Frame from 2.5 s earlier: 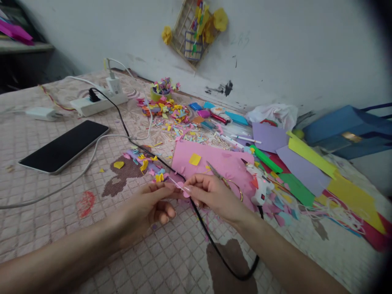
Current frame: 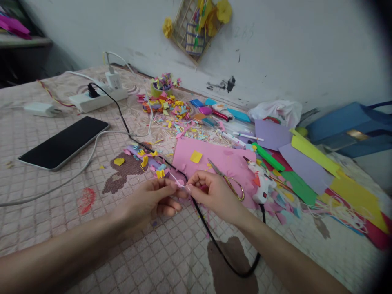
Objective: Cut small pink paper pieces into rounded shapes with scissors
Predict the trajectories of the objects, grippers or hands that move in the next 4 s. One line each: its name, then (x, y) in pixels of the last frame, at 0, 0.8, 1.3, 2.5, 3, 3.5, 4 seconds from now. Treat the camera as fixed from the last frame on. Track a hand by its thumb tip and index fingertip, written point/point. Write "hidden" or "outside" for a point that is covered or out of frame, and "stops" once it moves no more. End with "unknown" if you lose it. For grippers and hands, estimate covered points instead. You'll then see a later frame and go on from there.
pink paper round on a white stick: (181, 187) (168, 189) (160, 195) (164, 189) stops
left hand: (182, 187)/(178, 189) (166, 185)/(163, 189) (161, 189)/(160, 191) (165, 183)/(160, 188) stops
right hand: (189, 188)/(188, 191) (192, 192)/(186, 197) (187, 196)/(182, 203) (165, 177)/(172, 181) (164, 177)/(172, 183) stops

